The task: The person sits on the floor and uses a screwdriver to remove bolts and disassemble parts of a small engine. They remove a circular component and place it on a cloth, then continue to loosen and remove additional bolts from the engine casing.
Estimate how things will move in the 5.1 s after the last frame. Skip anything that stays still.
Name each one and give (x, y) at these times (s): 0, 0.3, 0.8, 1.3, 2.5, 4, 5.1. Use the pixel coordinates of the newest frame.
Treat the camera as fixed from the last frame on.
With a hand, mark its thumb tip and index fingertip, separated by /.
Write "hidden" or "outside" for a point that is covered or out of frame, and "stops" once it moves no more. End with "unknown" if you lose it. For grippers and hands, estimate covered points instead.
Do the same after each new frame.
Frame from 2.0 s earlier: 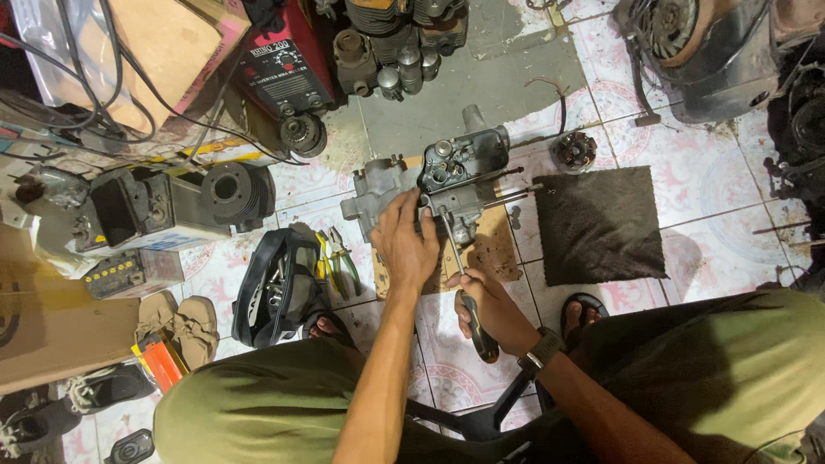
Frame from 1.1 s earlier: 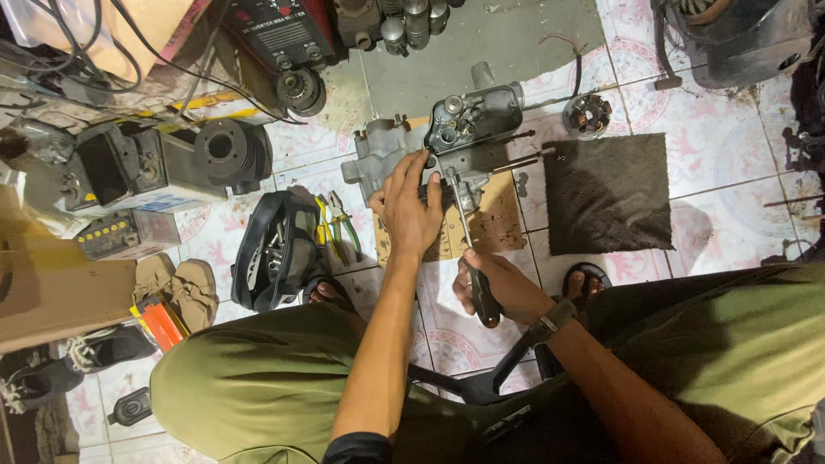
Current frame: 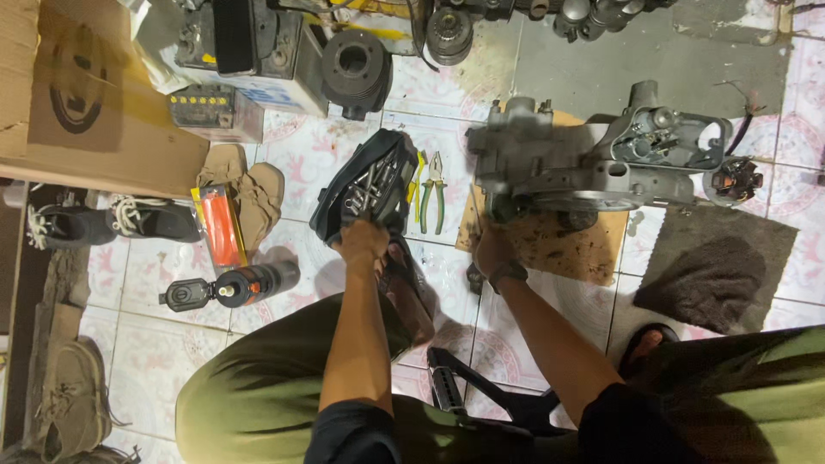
long black-handled screwdriver: (477, 238) (458, 242) (546, 198) stops
stubby yellow and black screwdriver: hidden hidden hidden hidden (506, 150) (632, 247) (637, 233)
left hand: (383, 227)/(370, 228) (382, 222)/(371, 214) (386, 220)/(378, 215) (392, 239)/(389, 224) (440, 143)/(466, 166) (630, 200)/(630, 163) (620, 203)/(632, 164)
right hand: (471, 236)/(480, 240) (450, 238)/(461, 237) (443, 196)/(443, 185) (380, 194)/(385, 193) (559, 133)/(520, 164) (647, 231)/(625, 224) (644, 226)/(627, 219)

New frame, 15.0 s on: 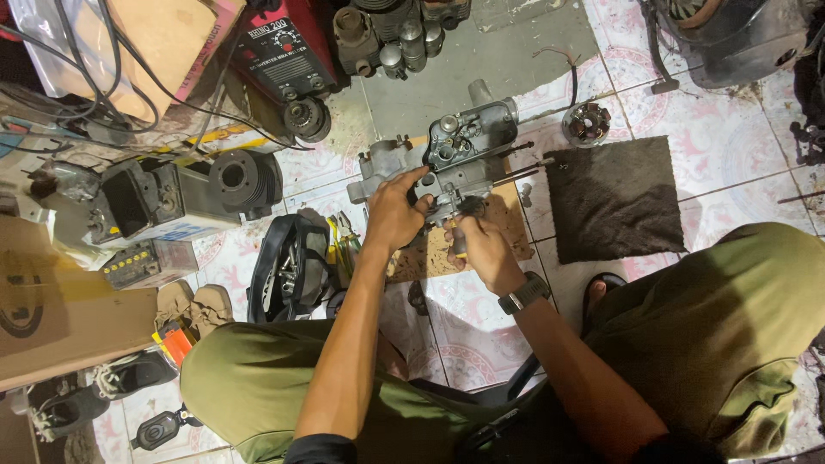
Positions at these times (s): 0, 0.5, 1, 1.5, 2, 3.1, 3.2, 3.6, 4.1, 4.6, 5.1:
stubby yellow and black screwdriver: (459, 236) (461, 235) (461, 232) (465, 222) (464, 222) (466, 221) (466, 220) (463, 223) (461, 223) (460, 234) (459, 236)
right hand: (451, 218)/(445, 241) (453, 219)/(447, 240) (459, 215)/(456, 231) (448, 217)/(452, 229) (448, 223)/(453, 229) (449, 222)/(455, 225) (453, 221)/(456, 230) (448, 224)/(452, 226) (447, 224)/(449, 231) stops

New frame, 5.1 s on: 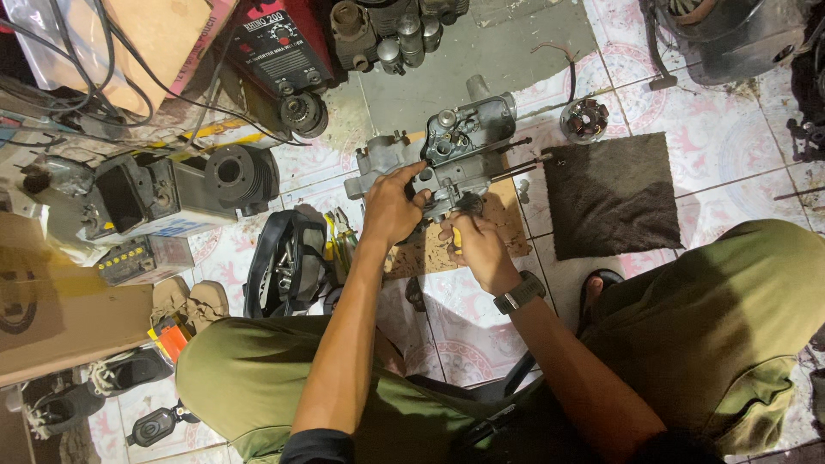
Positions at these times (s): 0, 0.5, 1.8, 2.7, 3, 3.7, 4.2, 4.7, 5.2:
right hand: (450, 215)/(443, 228) (454, 213)/(441, 225) (446, 216)/(450, 227) (448, 217)/(450, 225) (446, 221)/(450, 224) (451, 215)/(447, 236) (451, 215)/(444, 243) (465, 217)/(459, 235) (457, 212)/(447, 226)

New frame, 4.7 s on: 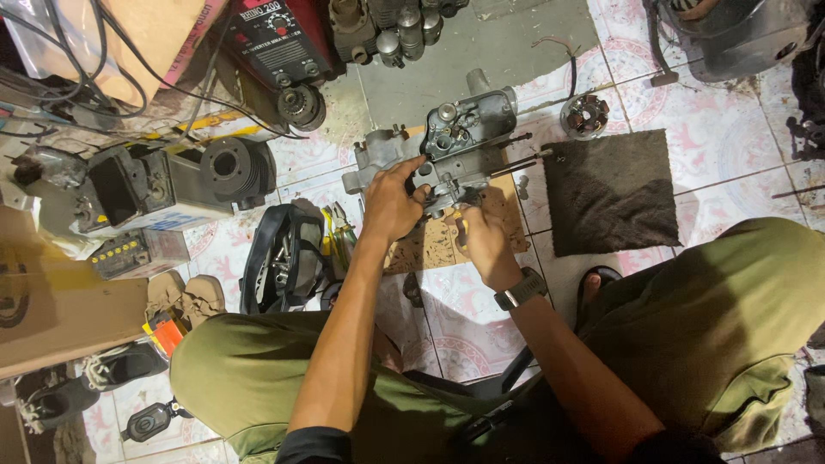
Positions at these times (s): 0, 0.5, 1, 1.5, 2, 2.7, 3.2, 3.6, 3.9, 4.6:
stubby yellow and black screwdriver: (460, 227) (459, 227) (461, 227) (460, 217) (459, 214) (460, 214) (464, 212) (460, 217) (506, 208) (565, 218)
small metal bolt: (450, 183) (450, 183) (450, 183) (450, 188) (452, 188) (453, 189) (455, 189) (459, 192) (479, 195) (530, 192)
left hand: (422, 190)/(423, 159) (426, 190)/(425, 159) (437, 193)/(445, 203) (447, 188)/(453, 191) (450, 188)/(458, 188) (450, 187)/(459, 182) (452, 184)/(462, 184) (456, 187)/(463, 191) (472, 195)/(477, 201) (551, 193)/(541, 198)
right hand: (465, 212)/(458, 231) (457, 207)/(447, 222) (456, 212)/(452, 226) (450, 207)/(450, 222) (461, 210)/(455, 223) (449, 214)/(460, 213) (451, 211)/(458, 211) (451, 222)/(457, 222) (482, 205)/(484, 196) (572, 198)/(562, 198)

